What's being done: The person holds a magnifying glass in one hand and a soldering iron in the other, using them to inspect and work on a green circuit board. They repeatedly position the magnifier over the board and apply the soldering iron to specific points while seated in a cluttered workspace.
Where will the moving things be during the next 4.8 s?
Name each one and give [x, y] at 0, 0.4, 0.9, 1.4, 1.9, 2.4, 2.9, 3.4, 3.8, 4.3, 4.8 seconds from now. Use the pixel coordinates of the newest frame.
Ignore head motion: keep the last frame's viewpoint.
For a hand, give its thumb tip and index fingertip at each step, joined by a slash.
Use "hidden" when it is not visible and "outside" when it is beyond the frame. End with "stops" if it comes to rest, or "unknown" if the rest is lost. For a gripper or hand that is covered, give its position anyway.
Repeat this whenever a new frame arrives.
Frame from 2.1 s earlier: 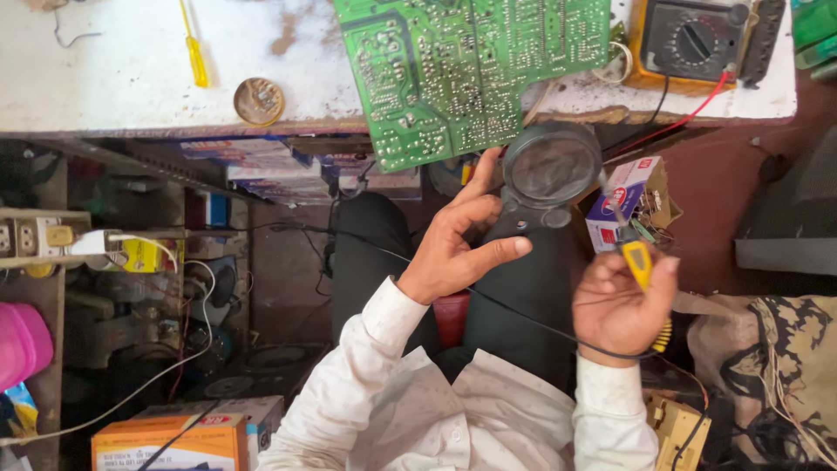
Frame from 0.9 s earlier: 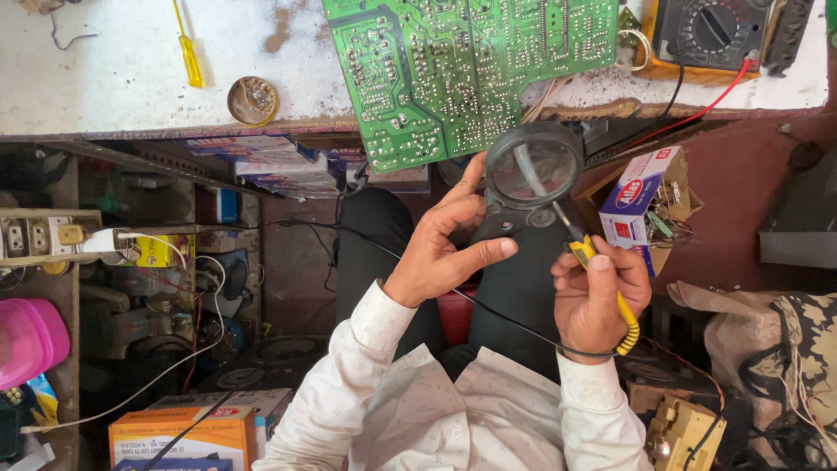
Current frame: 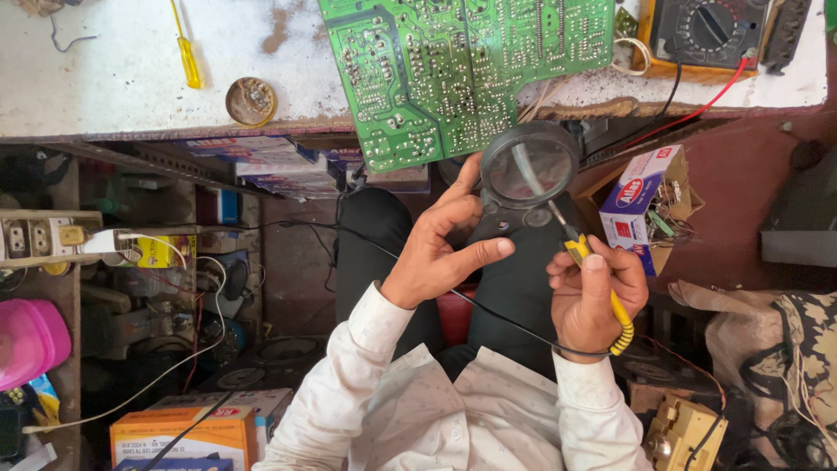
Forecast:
yellow soldering iron: [578, 249] [598, 253] [641, 212] [588, 237] [592, 238] [587, 236] stops
right hand: [596, 258]/[595, 245] [624, 257]/[616, 253] [672, 209]/[646, 208] [609, 240]/[604, 238] [615, 241]/[608, 238] [611, 237]/[602, 234] stops

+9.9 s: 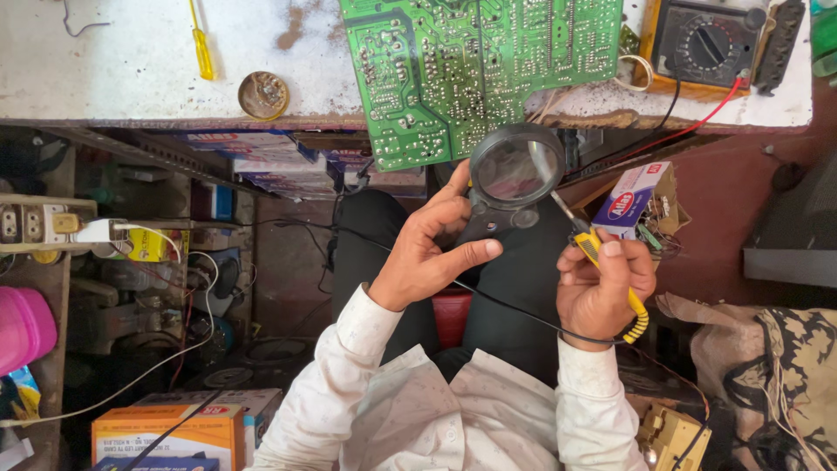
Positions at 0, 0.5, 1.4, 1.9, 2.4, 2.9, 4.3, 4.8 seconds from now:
black magnifying glass: [507, 192] [495, 184] stops
yellow soldering iron: [587, 242] [584, 240] [570, 227] [568, 227] [571, 223] stops
left hand: [493, 251]/[462, 240] [482, 249]/[472, 215] [481, 248]/[455, 236] stops
right hand: [610, 247]/[602, 247] [610, 245]/[599, 240] [593, 228]/[584, 224] [592, 225]/[581, 223] [596, 224]/[585, 222] stops

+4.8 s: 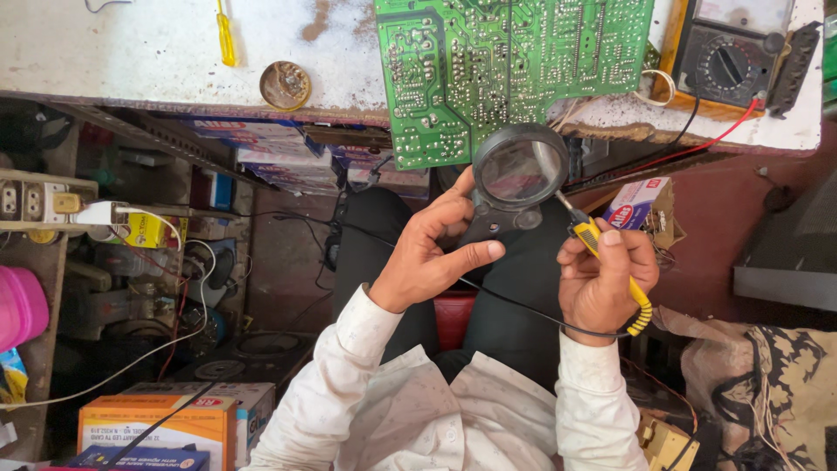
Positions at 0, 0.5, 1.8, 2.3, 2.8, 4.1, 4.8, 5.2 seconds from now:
black magnifying glass: [513, 192] [511, 192] [511, 193] [512, 191] [513, 193] [511, 192] [508, 194] [490, 199]
yellow soldering iron: [588, 232] [591, 233] [593, 237] [589, 235] [587, 236] [589, 234] [617, 242] [759, 183]
left hand: [498, 252]/[467, 239] [496, 252]/[466, 239] [495, 253]/[465, 240] [495, 252]/[464, 239] [496, 252]/[464, 240] [495, 251]/[467, 238] [493, 254]/[466, 240] [483, 262]/[482, 230]
right hand: [611, 234]/[603, 232] [616, 235]/[606, 233] [619, 239]/[606, 238] [613, 236]/[603, 236] [613, 237]/[601, 237] [617, 236]/[604, 235] [647, 245]/[635, 243] [799, 183]/[780, 199]

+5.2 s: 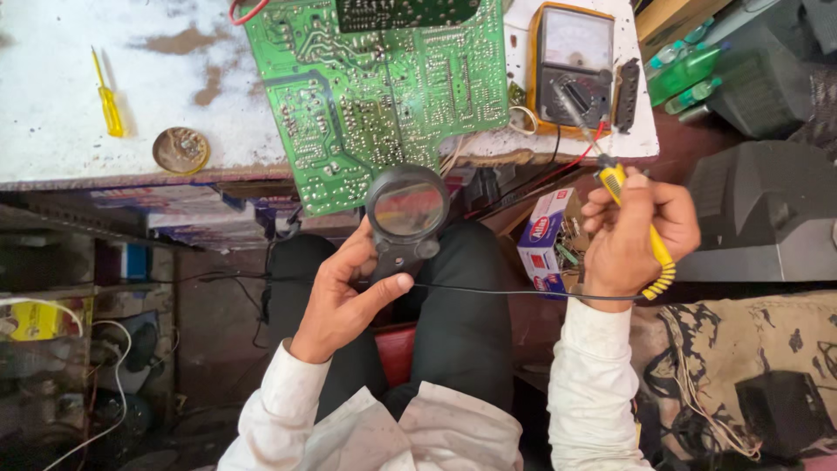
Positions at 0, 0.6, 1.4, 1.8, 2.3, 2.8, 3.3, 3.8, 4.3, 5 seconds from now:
black magnifying glass: [404, 225] [275, 282] [375, 237] [416, 205] [416, 209] stops
yellow soldering iron: [613, 179] [382, 207] [508, 234] [517, 256] [502, 248] stops
left hand: [407, 284]/[402, 254] [310, 323]/[302, 292] [382, 289]/[368, 264] [419, 263]/[400, 251] stops
right hand: [640, 176]/[631, 190] [401, 209]/[399, 202] [532, 226]/[525, 230] [538, 257]/[532, 255] [521, 246]/[516, 245] stops

